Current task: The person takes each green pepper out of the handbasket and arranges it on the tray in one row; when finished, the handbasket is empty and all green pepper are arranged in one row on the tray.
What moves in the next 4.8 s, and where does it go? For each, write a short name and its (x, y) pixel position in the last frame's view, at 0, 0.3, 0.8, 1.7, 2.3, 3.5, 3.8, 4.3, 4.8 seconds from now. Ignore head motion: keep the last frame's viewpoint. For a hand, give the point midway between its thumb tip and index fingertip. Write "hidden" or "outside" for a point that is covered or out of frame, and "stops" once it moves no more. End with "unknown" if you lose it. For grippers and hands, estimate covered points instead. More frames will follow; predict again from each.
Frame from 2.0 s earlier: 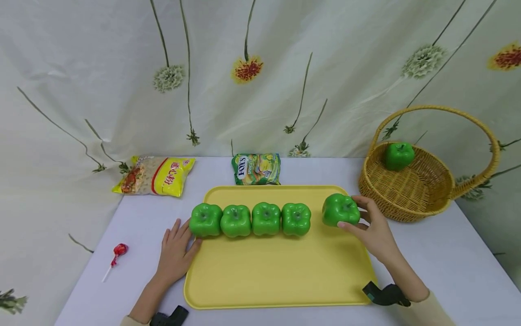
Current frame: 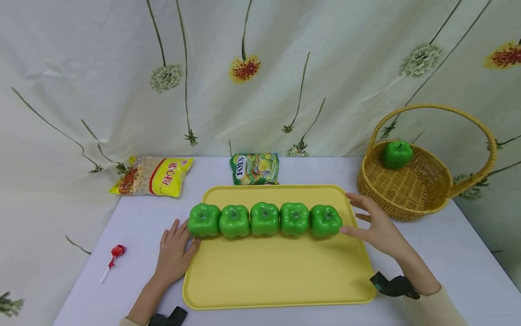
green bell pepper: (397, 155) (397, 155) (397, 155) (397, 155) (397, 154) (396, 152) (395, 148) (404, 156) (402, 177)
right hand: (333, 210) (370, 186) (421, 133) (404, 141) (394, 148) (391, 146) (390, 142) (402, 150) (401, 174)

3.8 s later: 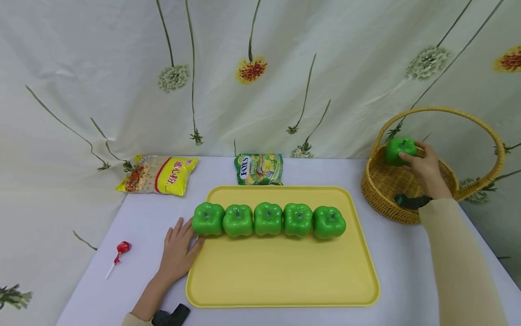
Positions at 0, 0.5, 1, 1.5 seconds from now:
green bell pepper: (401, 150) (410, 159) (407, 179) (367, 212)
right hand: (396, 145) (407, 153) (406, 177) (368, 207)

